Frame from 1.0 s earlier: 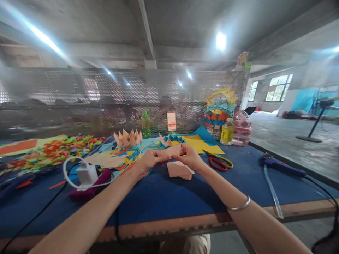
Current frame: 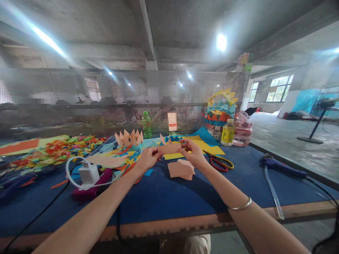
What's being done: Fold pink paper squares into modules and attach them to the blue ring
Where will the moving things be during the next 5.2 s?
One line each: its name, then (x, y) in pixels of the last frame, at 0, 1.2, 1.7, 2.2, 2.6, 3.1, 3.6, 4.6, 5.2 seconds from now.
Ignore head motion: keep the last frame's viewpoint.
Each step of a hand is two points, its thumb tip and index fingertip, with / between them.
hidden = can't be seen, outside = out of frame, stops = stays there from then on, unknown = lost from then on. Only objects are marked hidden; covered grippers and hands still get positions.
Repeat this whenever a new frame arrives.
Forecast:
left hand: (164, 153)/(162, 156) (166, 149)/(164, 151) (164, 149)/(162, 145) (166, 152)/(165, 148) (167, 149)/(165, 147) (174, 155)/(172, 147) (172, 155)/(171, 150) (172, 154)/(169, 150) (172, 154)/(168, 150)
right hand: (179, 150)/(179, 142) (177, 151)/(175, 150) (173, 157)/(171, 158) (172, 156)/(169, 155) (171, 155)/(172, 155) (172, 154)/(174, 157) (172, 154)/(175, 158) (173, 154)/(176, 145) (174, 151)/(174, 148)

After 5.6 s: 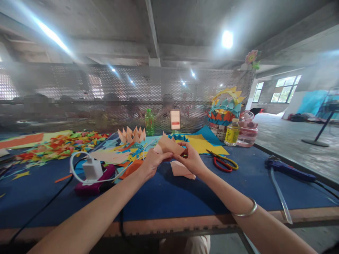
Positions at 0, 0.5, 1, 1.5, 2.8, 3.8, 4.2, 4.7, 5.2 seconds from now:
pink paper square: (169, 146) (172, 145) (172, 144) (171, 145) (173, 144) (176, 143) stops
left hand: (176, 154)/(172, 149) (177, 154)/(174, 153) (176, 155)/(173, 154) (175, 153)/(170, 155) (172, 150)/(168, 151) (175, 153)/(171, 153) (176, 153)/(172, 153) (179, 154)/(176, 156) (179, 157)/(177, 156)
right hand: (173, 156)/(176, 146) (175, 154)/(178, 145) (175, 154)/(178, 145) (174, 154)/(177, 146) (179, 155)/(172, 153) (174, 152)/(179, 156) (175, 152)/(180, 156) (176, 152)/(179, 156) (174, 153)/(176, 154)

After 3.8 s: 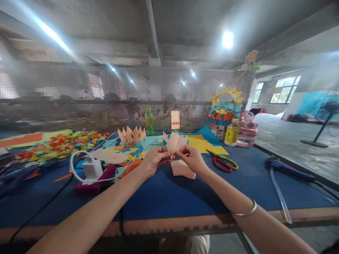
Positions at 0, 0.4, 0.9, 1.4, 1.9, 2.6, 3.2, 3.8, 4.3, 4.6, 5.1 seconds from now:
left hand: (175, 153)/(171, 153) (176, 152)/(173, 153) (179, 154)/(176, 155) (179, 156)/(177, 156) (181, 160)/(178, 161) (182, 158)/(179, 161) (178, 157)/(176, 158) (176, 155)/(174, 157) (180, 158)/(177, 160) stops
right hand: (174, 152)/(179, 156) (175, 152)/(180, 156) (176, 152)/(179, 156) (174, 153)/(176, 154) (175, 153)/(176, 156) (176, 151)/(178, 155) (175, 152)/(178, 150) (180, 151)/(178, 148) (176, 152)/(178, 154) stops

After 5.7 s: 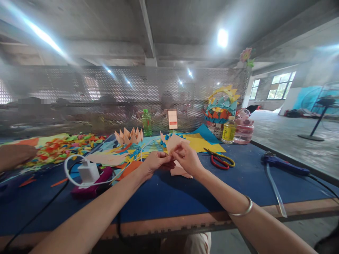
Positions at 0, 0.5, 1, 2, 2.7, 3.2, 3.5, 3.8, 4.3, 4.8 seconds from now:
pink paper square: (174, 143) (174, 142) (175, 142) (174, 142) (173, 144) (173, 146) (173, 145) (174, 148) (170, 148) (166, 145)
left hand: (177, 156)/(174, 161) (176, 152)/(172, 158) (177, 156)/(175, 159) (171, 150)/(168, 153) (174, 150)/(170, 153) (175, 150)/(171, 152) (176, 153)/(173, 156) (174, 154)/(170, 157) (169, 151)/(169, 150) (165, 149)/(167, 147)
right hand: (173, 152)/(175, 152) (175, 147)/(186, 133) (171, 151)/(171, 154) (170, 152)/(171, 157) (169, 153)/(170, 157) (176, 146)/(177, 149) (177, 145)/(179, 146) (180, 143)/(185, 139) (174, 150)/(178, 143) (176, 151)/(171, 148)

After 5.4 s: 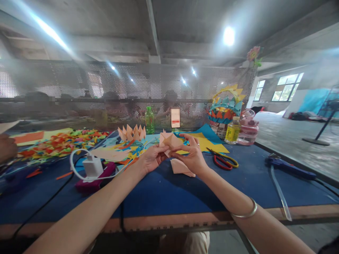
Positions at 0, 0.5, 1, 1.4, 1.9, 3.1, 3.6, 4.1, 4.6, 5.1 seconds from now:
left hand: (170, 148)/(172, 144) (171, 147)/(172, 142) (172, 148)/(172, 144) (171, 149)/(173, 144) (175, 150)/(175, 144) (172, 149)/(170, 145) (174, 150)/(171, 145) (175, 149)/(173, 150) stops
right hand: (172, 153)/(172, 149) (173, 155)/(171, 149) (174, 150)/(174, 151) (175, 149)/(176, 152) (177, 148)/(178, 152) (172, 149)/(176, 155) stops

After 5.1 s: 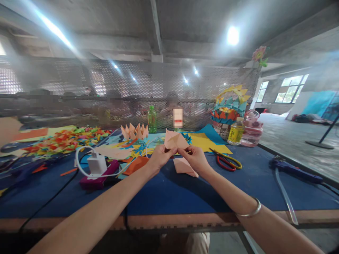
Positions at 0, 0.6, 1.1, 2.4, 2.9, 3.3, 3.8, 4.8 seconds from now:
right hand: (177, 149)/(180, 156) (180, 149)/(179, 155) (177, 155)/(176, 150) (179, 152)/(175, 149) (179, 149)/(181, 152) (180, 149)/(182, 153) (180, 150)/(182, 153) (177, 149)/(186, 156)

